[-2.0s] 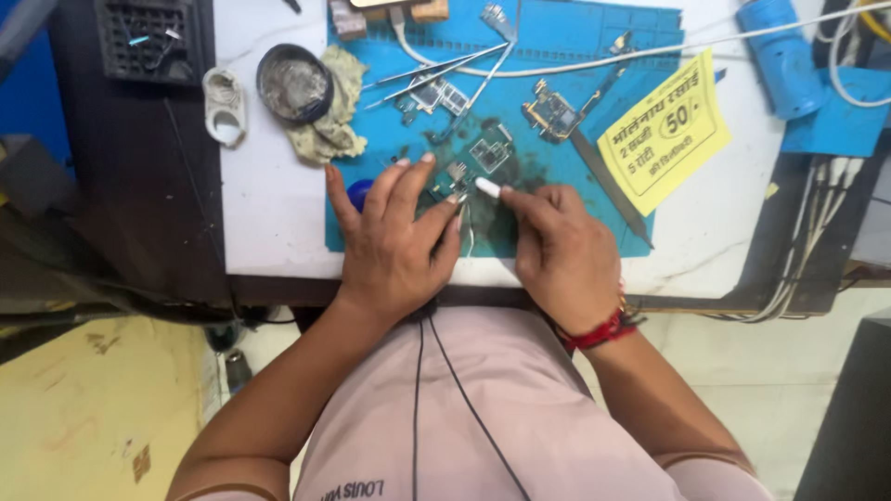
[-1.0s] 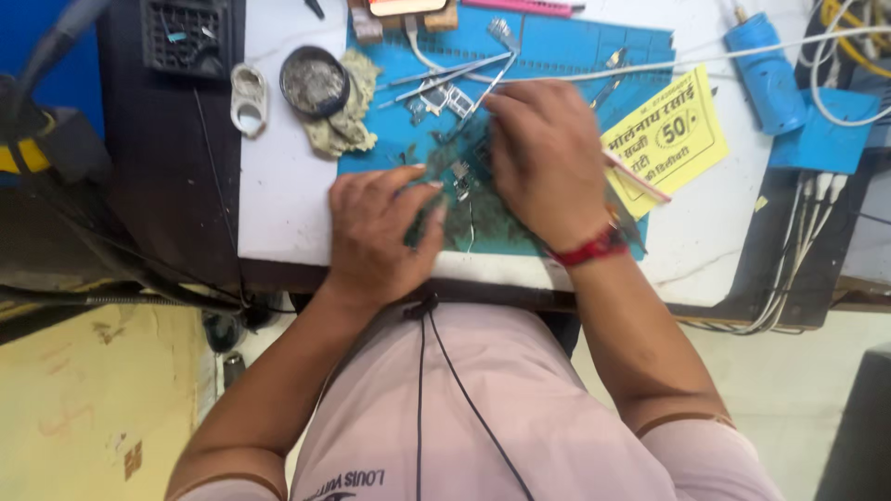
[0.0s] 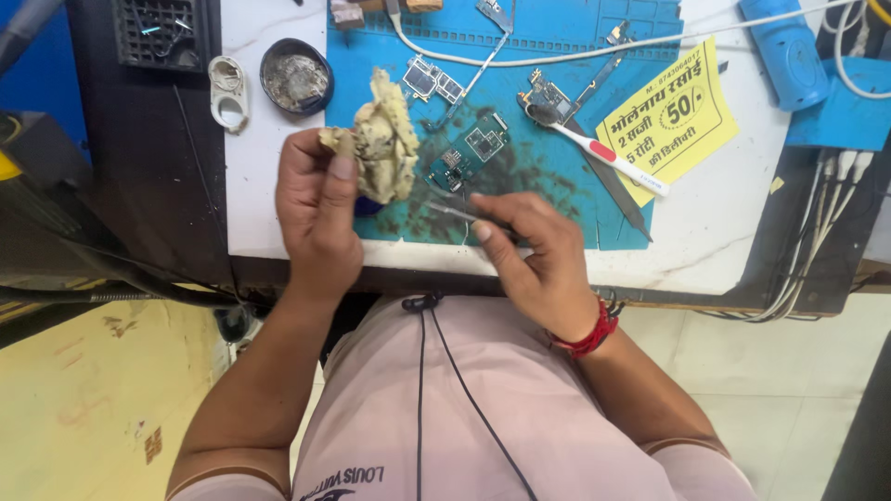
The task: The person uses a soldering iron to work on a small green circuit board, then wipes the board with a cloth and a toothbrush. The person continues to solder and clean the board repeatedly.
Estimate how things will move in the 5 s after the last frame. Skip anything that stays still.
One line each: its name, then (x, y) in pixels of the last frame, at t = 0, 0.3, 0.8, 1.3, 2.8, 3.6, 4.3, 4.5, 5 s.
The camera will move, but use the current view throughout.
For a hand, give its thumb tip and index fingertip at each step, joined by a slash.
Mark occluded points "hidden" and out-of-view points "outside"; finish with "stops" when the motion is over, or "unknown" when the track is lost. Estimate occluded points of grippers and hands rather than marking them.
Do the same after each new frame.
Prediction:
stained yellowish cloth: (381, 142) (409, 154) (415, 168) (471, 252) (509, 253) (499, 188) (480, 176) (482, 173) (475, 180)
metal tweezers: (466, 214) (473, 206) (470, 222) (493, 243) hidden hidden hidden hidden hidden
left hand: (345, 160)/(347, 144) (366, 170)/(371, 150) (372, 156)/(372, 135) (470, 241)/(475, 238) (496, 282)/(499, 220) (454, 204)/(451, 182) stops
right hand: (483, 227)/(479, 203) (488, 222)/(480, 201) (487, 233)/(481, 224) (515, 246)/(517, 233) (524, 245)/(505, 210) (507, 196)/(502, 175) (499, 202)/(483, 182) stops

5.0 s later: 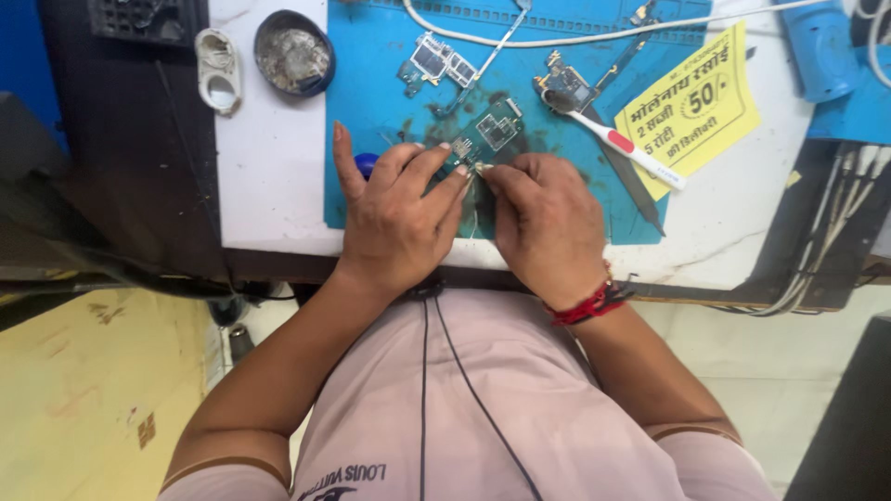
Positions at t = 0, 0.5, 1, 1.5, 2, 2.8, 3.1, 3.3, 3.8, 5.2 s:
white and red toothbrush: (615, 139) (615, 139) (615, 139) (615, 139) (615, 139) (615, 139) (615, 139) (615, 139) (615, 139) (598, 132)
stained yellowish cloth: (480, 168) (483, 164) (484, 162) hidden hidden hidden hidden hidden hidden (693, 97)
metal tweezers: hidden hidden hidden hidden hidden (601, 241) hidden hidden hidden (699, 155)
left hand: (461, 193)/(460, 173) (462, 193)/(461, 172) (460, 193)/(461, 173) (462, 193)/(461, 175) (462, 193)/(461, 172) (460, 196)/(461, 171) (462, 193)/(462, 171) (462, 193)/(463, 171) (463, 194)/(462, 173) (460, 195)/(459, 139)
right hand: (502, 188)/(489, 172) (505, 186)/(491, 169) (508, 187)/(489, 168) (507, 202)/(477, 166) (502, 199)/(474, 160) (504, 201)/(477, 166) (507, 191)/(486, 161) (507, 196)/(483, 163) (501, 196)/(480, 163) (593, 148)/(598, 127)

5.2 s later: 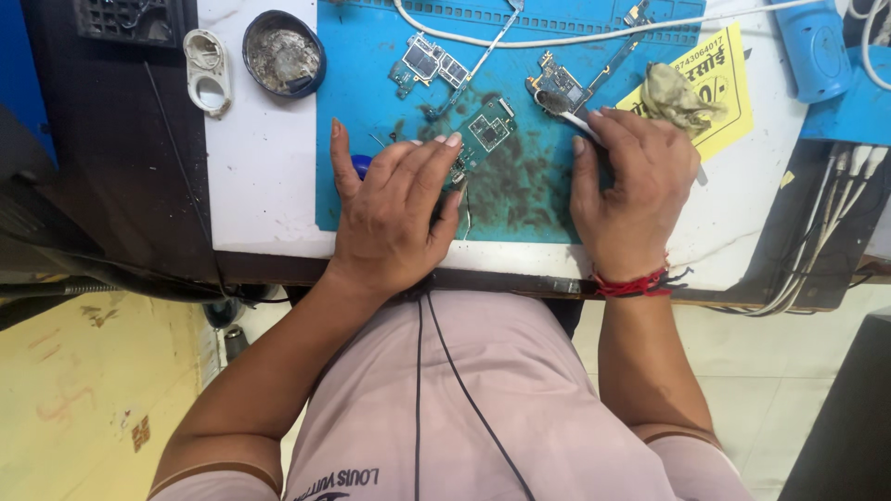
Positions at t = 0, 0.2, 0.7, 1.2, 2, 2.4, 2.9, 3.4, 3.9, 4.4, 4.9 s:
white and red toothbrush: (592, 132) (587, 121) (631, 111) (652, 133) stops
round blue desoldering wick spool: (363, 168) (363, 168) (363, 168) (363, 168) (407, 193) (450, 218) (393, 188) (306, 167) (311, 162) stops
left hand: (454, 195)/(453, 140) (439, 200)/(416, 141) (392, 196)/(353, 145) (391, 195)/(364, 150) (423, 210)/(402, 174) (460, 241)/(439, 198) (416, 215)/(394, 177) (333, 165)/(296, 112) (339, 150)/(285, 83) stops
right hand: (587, 148)/(592, 127) (601, 133)/(600, 124) (602, 139)/(614, 120) (555, 154)/(567, 138) (503, 192)/(517, 172) (470, 231)/(458, 221) (535, 87)/(537, 63) unknown

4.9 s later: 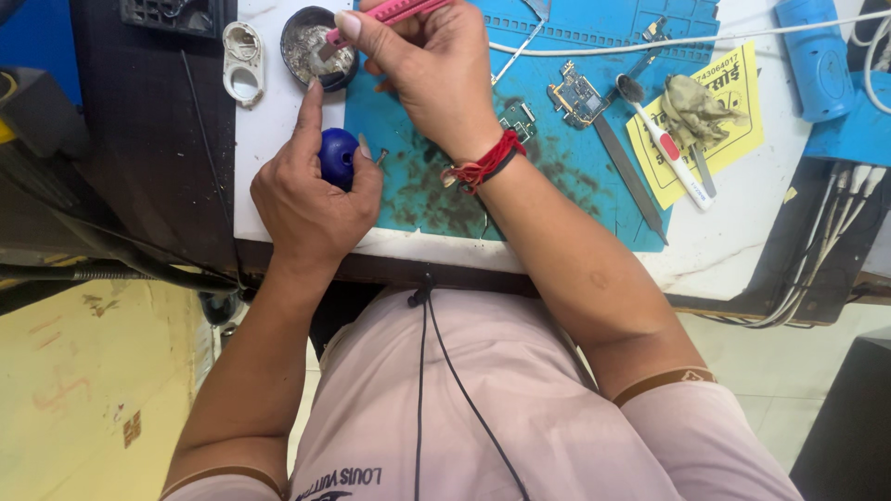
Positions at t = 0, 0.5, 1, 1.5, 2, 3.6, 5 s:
round blue desoldering wick spool: (338, 156) (335, 158) (438, 220) (441, 220) (443, 219) (442, 213) (449, 184)
pink utility knife: (397, 11) (543, 93) (533, 227) (529, 228) (549, 213) (699, 45) (699, 45)
soldering iron: hidden hidden hidden hidden hidden (234, 91) (581, 203)
left hand: (362, 150)/(312, 80) (357, 156)/(327, 95) (454, 224)/(466, 180) (454, 222)/(465, 179) (454, 219)/(465, 179) (466, 212)/(460, 192) (462, 206)/(449, 150)
right hand: (329, 0)/(336, 8) (500, 98)/(492, 88) (516, 233)/(521, 204) (510, 235)/(510, 207) (530, 218)/(541, 200) (171, 22)/(191, 14) (577, 222)/(591, 199)

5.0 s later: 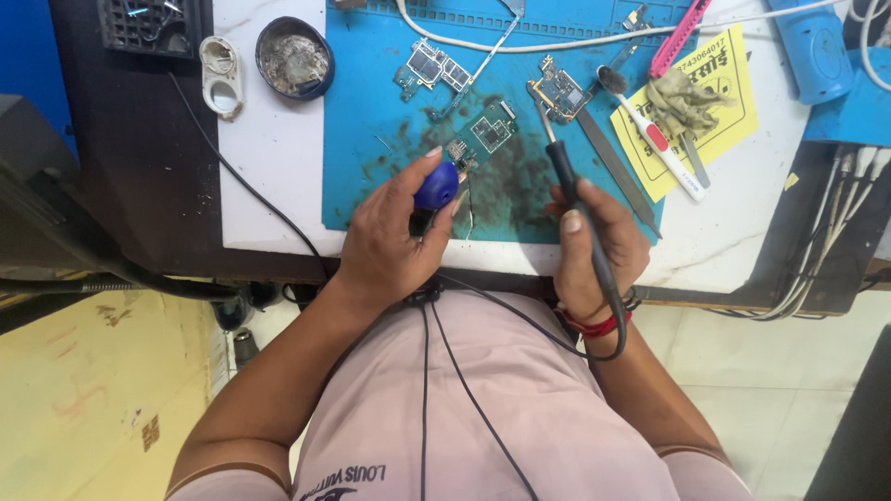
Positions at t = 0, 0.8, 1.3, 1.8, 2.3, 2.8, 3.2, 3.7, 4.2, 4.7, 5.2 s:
soldering iron: (574, 199) (538, 245) (535, 245) (531, 249) stops
right hand: (571, 218)/(583, 194) (526, 242)/(545, 233) (528, 246)/(547, 241) (515, 245)/(536, 243) (511, 241)/(530, 238) stops

